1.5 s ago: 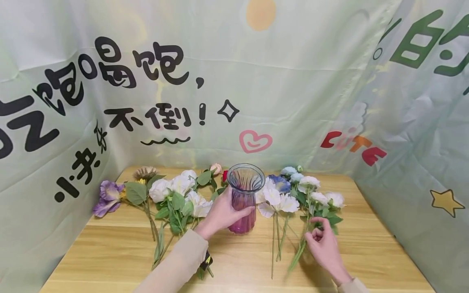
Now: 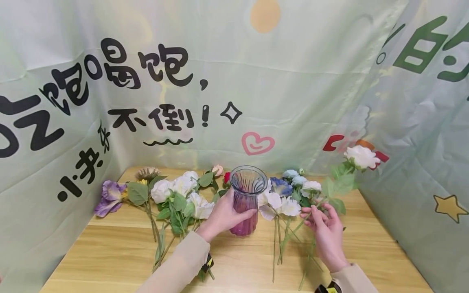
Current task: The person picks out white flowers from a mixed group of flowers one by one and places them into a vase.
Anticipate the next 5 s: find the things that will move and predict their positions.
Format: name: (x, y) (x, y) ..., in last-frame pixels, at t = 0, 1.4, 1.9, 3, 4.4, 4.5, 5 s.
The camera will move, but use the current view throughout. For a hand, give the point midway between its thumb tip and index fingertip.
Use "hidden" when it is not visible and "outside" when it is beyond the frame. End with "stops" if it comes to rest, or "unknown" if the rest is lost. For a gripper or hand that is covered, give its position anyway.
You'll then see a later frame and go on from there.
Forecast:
single white rose: (333, 189) (309, 112) (268, 141) (245, 163) stops
right hand: (319, 205) (292, 135) (265, 159) (272, 172) (298, 215) (299, 218) (320, 227)

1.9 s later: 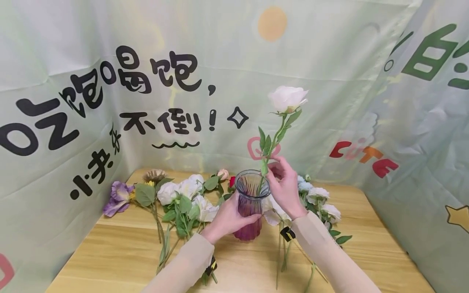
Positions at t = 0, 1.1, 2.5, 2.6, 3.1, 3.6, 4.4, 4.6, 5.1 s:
single white rose: (273, 145) (250, 167) stops
right hand: (269, 163) (277, 176) (303, 221) (304, 224) (325, 234) (325, 239) (320, 230) (319, 229) (321, 237)

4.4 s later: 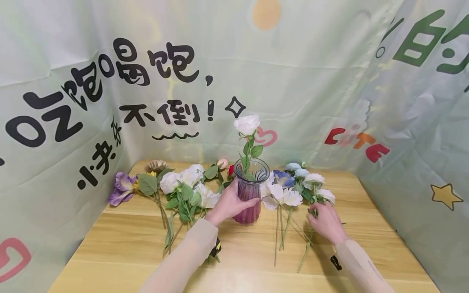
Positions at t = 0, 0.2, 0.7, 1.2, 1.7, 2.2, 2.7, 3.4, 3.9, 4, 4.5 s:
white multi-bloom rose spray with bud: (315, 210) (314, 210) (315, 210) (317, 208) (318, 210) (318, 211) (322, 210) (322, 209) (324, 202) (323, 199) (325, 190)
right hand: (315, 214) (315, 213) (316, 220) (321, 213) (320, 224) (314, 235) (320, 230) (323, 223) (324, 220) (324, 220) (325, 215)

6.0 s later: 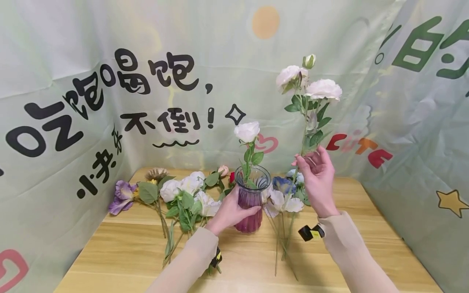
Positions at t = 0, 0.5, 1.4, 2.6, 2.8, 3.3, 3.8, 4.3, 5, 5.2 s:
white multi-bloom rose spray with bud: (319, 138) (314, 100) (278, 135) (259, 157) stops
white iris: (273, 225) (273, 225) (273, 225) (273, 225) (273, 225) (273, 225) (273, 225) (272, 222) (275, 217) (277, 213)

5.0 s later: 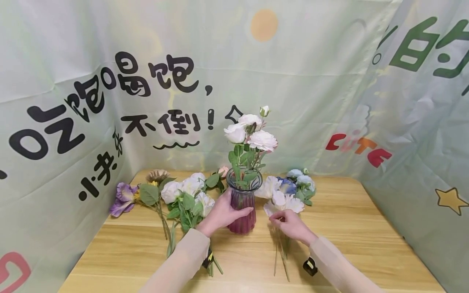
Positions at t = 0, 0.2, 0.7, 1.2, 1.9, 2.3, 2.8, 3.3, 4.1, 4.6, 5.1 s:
purple ribbed glass vase: (243, 200) (243, 200) (245, 200) (251, 199) (256, 200) stops
white iris: (276, 217) (278, 213) (285, 198) (301, 179) (333, 140) (351, 129) (325, 134) (299, 150) (277, 180) stops
left hand: (250, 199) (250, 199) (253, 198) (258, 196) (262, 195) stops
right hand: (275, 221) (278, 220) (291, 204) (302, 183) (328, 149) (342, 137) (318, 143) (298, 154) (286, 175) (293, 189) (300, 192)

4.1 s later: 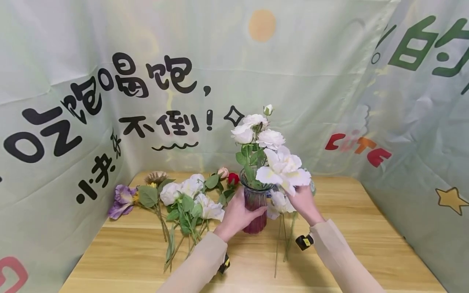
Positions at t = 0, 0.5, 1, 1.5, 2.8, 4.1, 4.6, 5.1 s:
left hand: (262, 196) (261, 197) (262, 197) (262, 197) (207, 211) (205, 234) (199, 235) (193, 228)
right hand: (286, 175) (293, 189) (300, 193) (308, 197) (288, 201) (259, 201) stops

